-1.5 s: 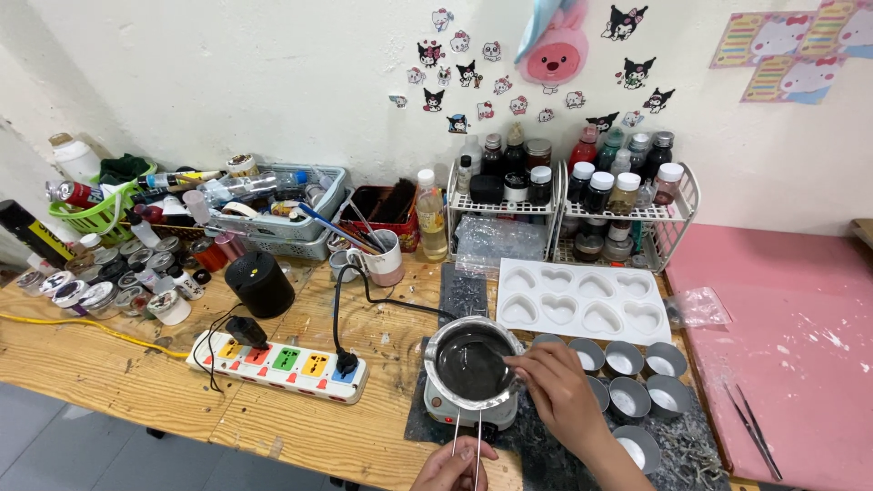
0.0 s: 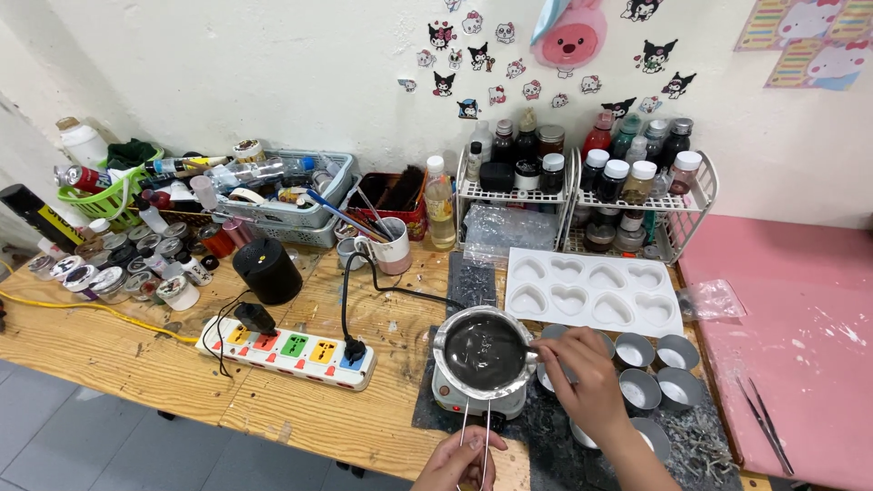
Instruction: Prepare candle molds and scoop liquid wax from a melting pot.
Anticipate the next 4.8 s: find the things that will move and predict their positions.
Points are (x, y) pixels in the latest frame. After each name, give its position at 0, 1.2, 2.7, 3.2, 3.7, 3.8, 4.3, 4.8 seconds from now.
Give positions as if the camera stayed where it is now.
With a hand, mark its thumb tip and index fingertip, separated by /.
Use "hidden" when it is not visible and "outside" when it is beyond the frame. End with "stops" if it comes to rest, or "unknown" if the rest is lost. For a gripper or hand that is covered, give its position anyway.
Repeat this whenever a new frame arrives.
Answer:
left hand: (477, 434)/(497, 447) (488, 443)/(505, 449) (490, 445)/(508, 452) stops
right hand: (542, 353)/(536, 342) (541, 375)/(533, 366) (545, 369)/(537, 353) (544, 365)/(538, 352) (542, 367)/(538, 357) (537, 367)/(534, 354) (559, 343)/(547, 338) (541, 356)/(536, 340)

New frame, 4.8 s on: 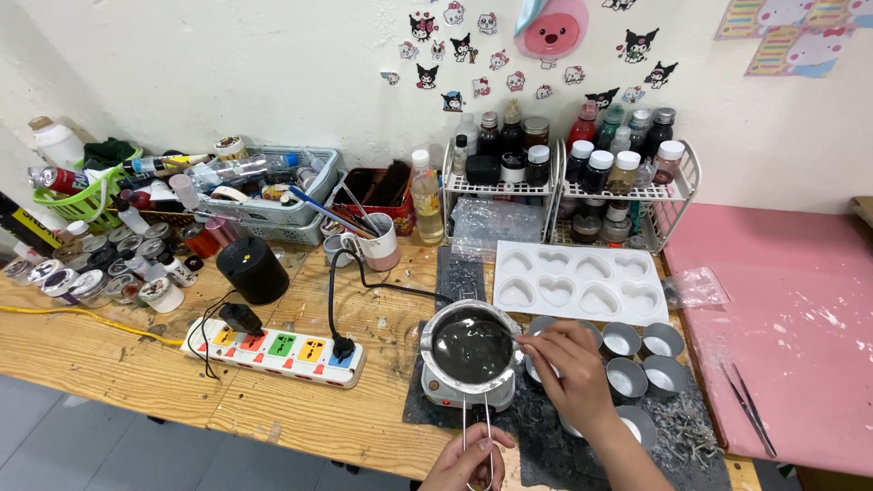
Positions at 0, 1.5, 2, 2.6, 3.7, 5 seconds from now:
left hand: (487, 438)/(506, 446) (495, 440)/(512, 446) (480, 430)/(458, 428) (494, 425)/(470, 425) (473, 427)/(463, 431) (430, 409)/(457, 429)

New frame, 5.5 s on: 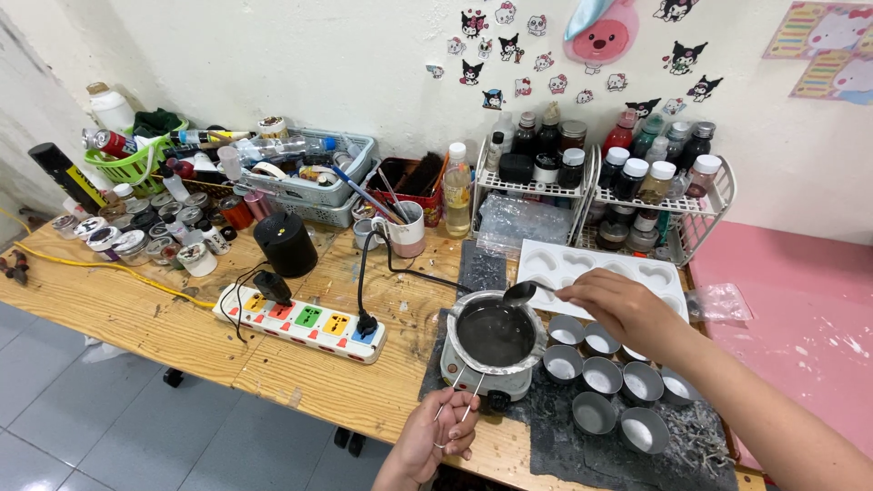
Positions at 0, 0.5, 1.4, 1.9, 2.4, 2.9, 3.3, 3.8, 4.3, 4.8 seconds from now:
metal spoon: (537, 288) (565, 313) (573, 320) (584, 316) (576, 323) (537, 342) stops
black tweezers: (760, 412) (760, 412) (760, 412) (760, 412) (760, 412) (760, 412) (760, 412) (760, 412) (766, 418) (697, 376)
left hand: (446, 386)/(472, 409) (445, 386)/(469, 408) (452, 391)/(478, 413) (480, 401)/(512, 415) (494, 402)/(529, 410) (477, 399)/(513, 411) (474, 399)/(512, 413) (476, 400)/(511, 413) stops
right hand: (575, 313)/(560, 296) (618, 320)/(604, 313) (627, 350)/(614, 340) (627, 351)/(617, 337) (611, 365)/(604, 346) (557, 347)/(552, 318) (559, 368)/(562, 352) (568, 384)/(574, 347) (770, 447)/(784, 454) (683, 394)/(685, 377)

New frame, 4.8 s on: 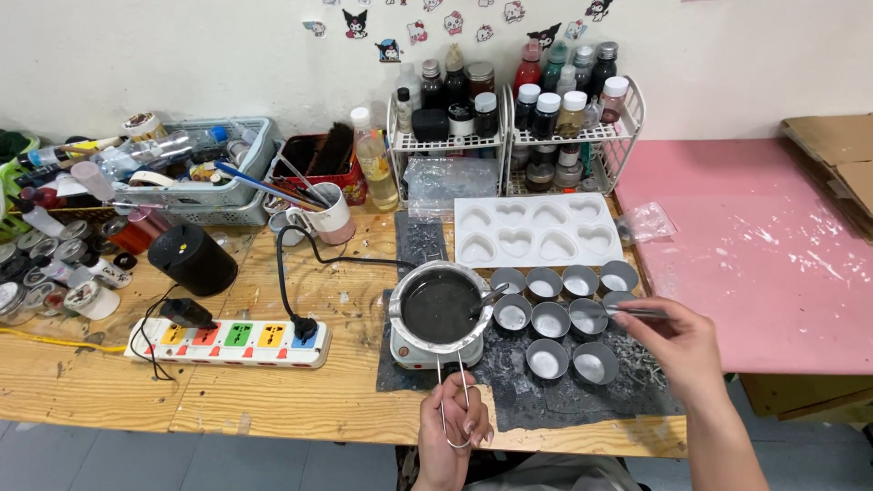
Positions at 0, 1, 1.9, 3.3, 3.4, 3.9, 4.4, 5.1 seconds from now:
metal spoon: (486, 300) (486, 300) (486, 300) (486, 300) (486, 300) (470, 296) (478, 294) (423, 295)
black tweezers: (632, 312) (511, 325) (512, 323) (686, 322) stops
left hand: (437, 381)/(474, 384) (437, 379)/(473, 386) (439, 380)/(475, 385) (446, 380)/(481, 384) (448, 379)/(481, 384) (455, 378)/(484, 382) (447, 379)/(479, 383) (433, 378)/(466, 389)
right hand: (625, 322)/(624, 306) (509, 335)/(511, 323) (517, 331)/(518, 318) (563, 311)/(565, 280) (523, 313)/(523, 271) (496, 288)/(484, 283) (496, 282)/(487, 281) (425, 288)/(417, 278)

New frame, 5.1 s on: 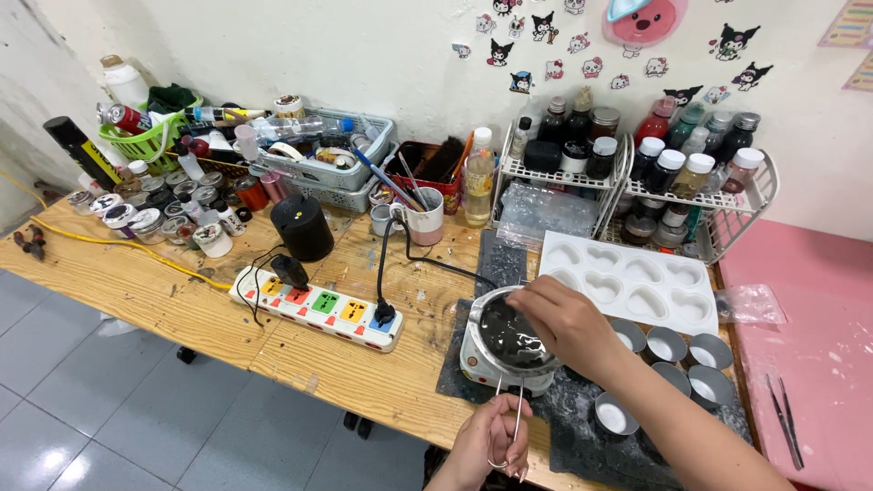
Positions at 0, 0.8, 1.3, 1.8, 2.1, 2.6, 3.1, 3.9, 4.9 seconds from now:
metal spoon: (517, 312) (530, 304) (521, 294) (515, 292) (519, 287) (522, 293) (533, 309) (512, 306) (526, 314)
right hand: (522, 306)/(518, 294) (543, 304)/(543, 295) (556, 310)/(553, 304) (560, 305)/(552, 299) (574, 298)/(562, 291) (579, 304)/(566, 300) (590, 316)/(579, 311) (577, 312)/(562, 309) (601, 313)/(583, 312)

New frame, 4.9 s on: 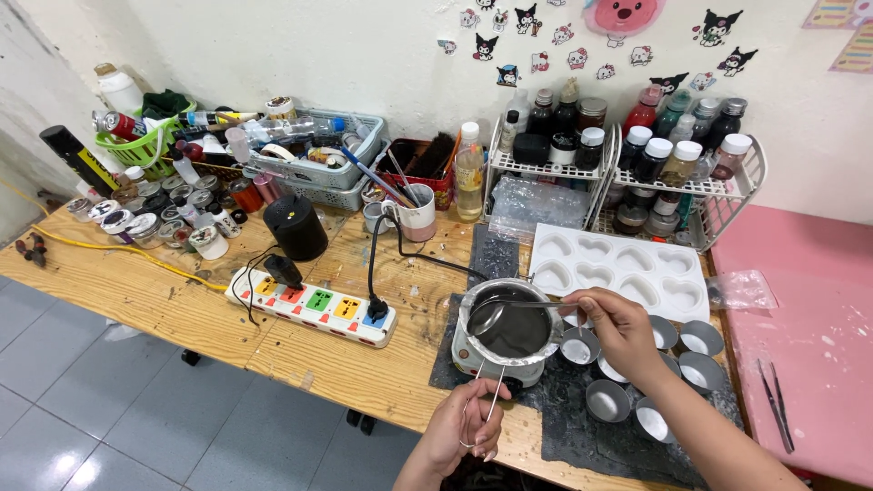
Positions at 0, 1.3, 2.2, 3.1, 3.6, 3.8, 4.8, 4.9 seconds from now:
metal spoon: (513, 304) (513, 313) (590, 310) (583, 279) (549, 275) (540, 280) stops
left hand: (476, 381)/(506, 396) (473, 378)/(503, 394) (521, 391)/(549, 399) (614, 354)/(629, 359) (609, 343)/(628, 349) (616, 347)/(620, 334) (650, 351)/(652, 358) (648, 350)/(650, 358)
right hand: (585, 301)/(568, 301) (588, 301)/(573, 304) (628, 344)/(625, 327) (648, 290)/(631, 278) (582, 297)/(570, 279) (567, 311)/(558, 293) (557, 317)/(553, 298) (554, 321)/(552, 302)

